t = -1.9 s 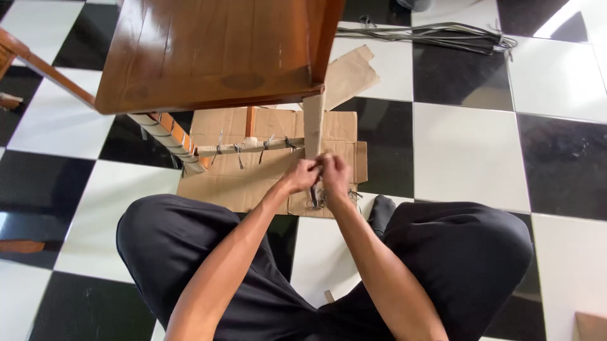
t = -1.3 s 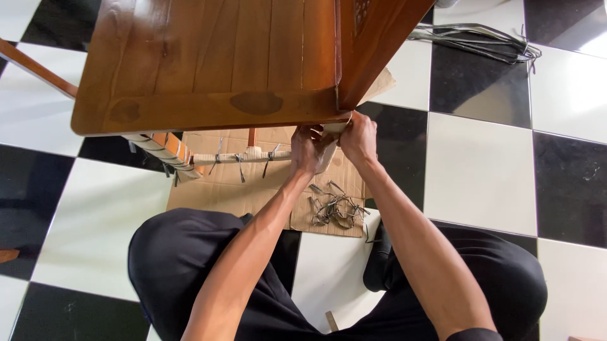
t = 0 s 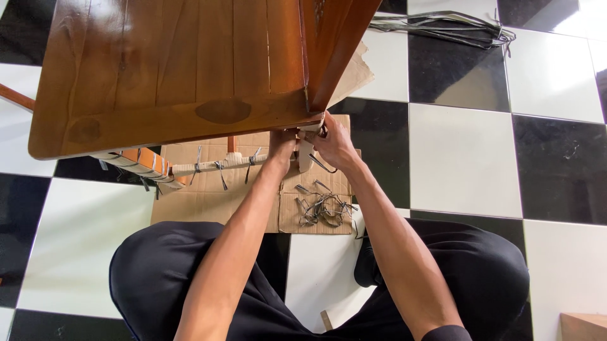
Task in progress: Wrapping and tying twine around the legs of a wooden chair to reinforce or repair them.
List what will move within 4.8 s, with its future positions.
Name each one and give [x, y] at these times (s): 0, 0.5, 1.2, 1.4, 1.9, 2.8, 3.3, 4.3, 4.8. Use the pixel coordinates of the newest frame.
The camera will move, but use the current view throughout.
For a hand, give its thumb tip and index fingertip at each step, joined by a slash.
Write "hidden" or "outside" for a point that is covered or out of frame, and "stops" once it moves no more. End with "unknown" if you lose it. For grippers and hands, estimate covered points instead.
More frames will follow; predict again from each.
dark twine strip: [318, 161] [314, 152] [302, 141] [300, 139] [299, 146] [290, 142] [303, 149] [311, 146] [309, 149]
left hand: [298, 129]/[300, 121] [289, 130]/[289, 130] [292, 145]/[298, 146] [294, 150]/[298, 153] [292, 153]/[294, 156] [299, 161]/[302, 161] [299, 153]/[300, 157] [308, 139]/[301, 155] [308, 142]/[307, 148]
right hand: [295, 133]/[308, 124] [301, 136]/[321, 119] [309, 138]/[314, 136] [313, 142]/[307, 135] [307, 141]/[305, 136] [300, 142]/[301, 140] [306, 149]/[299, 144] [310, 150]/[308, 147] [311, 152]/[309, 153]

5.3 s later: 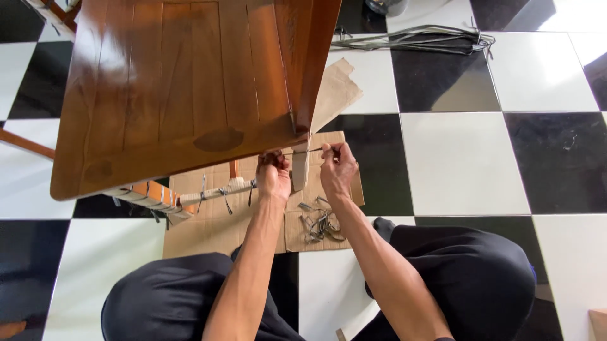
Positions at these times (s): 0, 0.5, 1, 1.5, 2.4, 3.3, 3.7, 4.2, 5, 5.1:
left hand: [267, 152]/[268, 153] [269, 157]/[270, 156] [267, 155]/[269, 153] [290, 152]/[284, 158] [293, 155]/[289, 153] [298, 155]/[293, 153] [301, 158]/[297, 157] [293, 157]/[293, 161] [294, 152]/[295, 157] [290, 151]/[295, 153]
right hand: [328, 145]/[326, 150] [306, 162]/[304, 165] [311, 151]/[310, 159] [308, 152]/[303, 158] [295, 166]/[290, 169] [303, 155]/[297, 150] [298, 153]/[301, 153] [297, 160]/[293, 151] [292, 157]/[296, 149] [298, 152]/[296, 148]

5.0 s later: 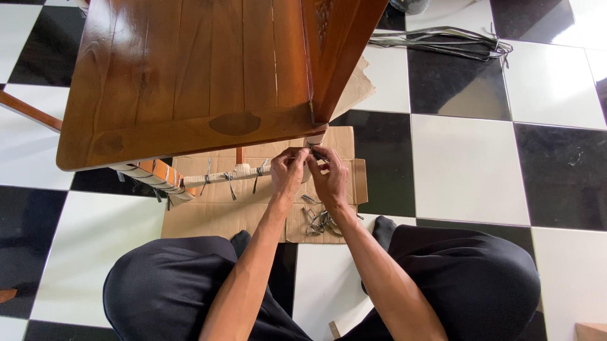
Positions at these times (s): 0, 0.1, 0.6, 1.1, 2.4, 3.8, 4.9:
dark twine strip: [313, 150] [313, 148] [315, 148] [315, 148] [320, 134] stops
dark twine strip: hidden hidden hidden hidden [306, 210] [312, 137] [319, 143]
left hand: [307, 151]/[308, 156] [304, 149]/[309, 151] [310, 153]/[311, 152] [302, 154]/[301, 156] [292, 211]/[291, 206] [280, 129]/[275, 135] [295, 150]/[301, 157]
right hand: [306, 155]/[311, 147] [313, 151]/[311, 147] [316, 150]/[313, 150] [326, 147]/[320, 151] [320, 211]/[324, 204] [324, 127]/[321, 128] [323, 150]/[319, 146]

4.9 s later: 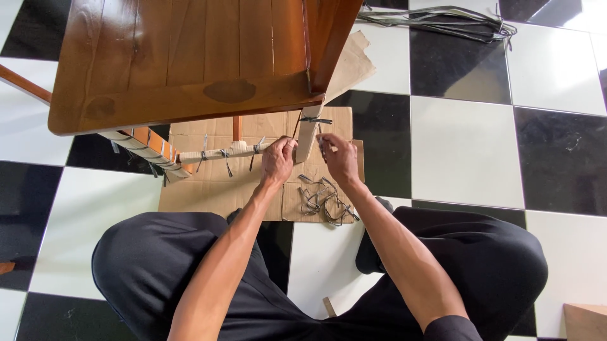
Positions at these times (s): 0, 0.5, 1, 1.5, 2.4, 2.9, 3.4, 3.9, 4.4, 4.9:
dark twine strip: [318, 133] [318, 144] [309, 142] [304, 139] [312, 138] [314, 135] [311, 137] [309, 139] [313, 141] [315, 139]
left hand: [291, 140]/[297, 147] [295, 153]/[301, 156] [296, 163]/[305, 157] [305, 151]/[306, 153] [313, 138]/[313, 146] [297, 131]/[297, 136] [284, 134]/[285, 135] [286, 136]/[288, 138] [302, 131]/[302, 139] [312, 142]/[308, 145]
right hand: [322, 141]/[317, 136] [318, 138]/[313, 136] [309, 142]/[310, 141] [309, 148]/[301, 141] [315, 145]/[314, 146] [330, 133]/[327, 137] [340, 132]/[338, 137] [324, 141]/[323, 139] stops

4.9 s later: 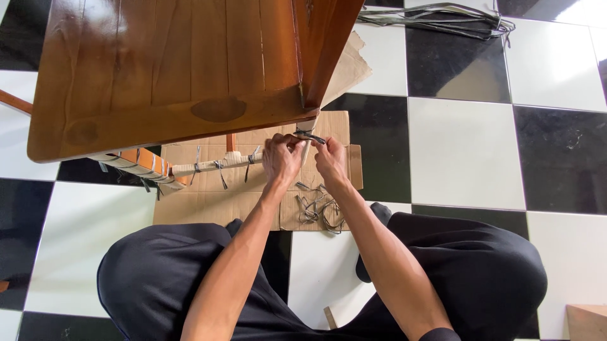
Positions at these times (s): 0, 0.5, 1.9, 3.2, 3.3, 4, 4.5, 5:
dark twine strip: [305, 140] [307, 142] [310, 142] [310, 139] [310, 140] [316, 138] [288, 134] [288, 134]
left hand: [302, 143]/[298, 147] [303, 143]/[301, 144] [306, 148]/[302, 145] [290, 148]/[295, 152] [297, 148]/[298, 147] [304, 148]/[301, 151] [301, 152]/[298, 151] [278, 185]/[279, 182]
right hand: [317, 141]/[313, 145] [305, 152]/[301, 156] [313, 150]/[311, 148] [305, 144]/[306, 143] [306, 144]/[308, 144] [319, 142]/[316, 147] [332, 143]/[327, 148] [329, 204]/[326, 205]

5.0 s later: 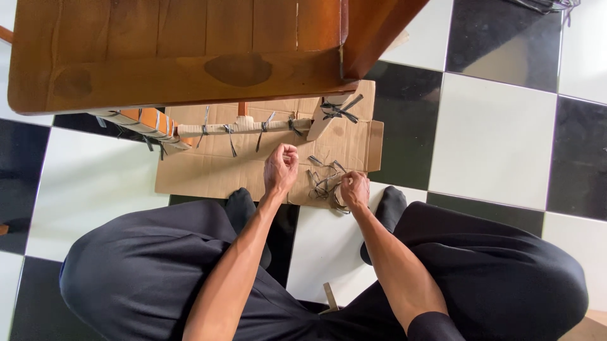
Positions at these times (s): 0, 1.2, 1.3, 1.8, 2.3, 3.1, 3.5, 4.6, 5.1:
dark twine strip: [325, 181] [330, 137] [333, 142] [344, 113] [318, 128] [306, 140] [308, 121] [311, 140] [317, 124]
left hand: [293, 155]/[295, 152] [314, 104]/[315, 106] [313, 105]/[313, 107] [305, 114]/[304, 118] [314, 122]/[316, 128] [310, 120]/[312, 127] [308, 115]/[309, 120] [304, 130]/[307, 134] [326, 133]/[324, 138]
right hand: [344, 180]/[340, 180] [358, 96]/[350, 102] [352, 104]/[348, 114] [346, 122]/[341, 125] [306, 150]/[305, 151] [307, 215]/[300, 213] [333, 222]/[334, 224] [332, 124]/[329, 124] [326, 130]/[319, 121]

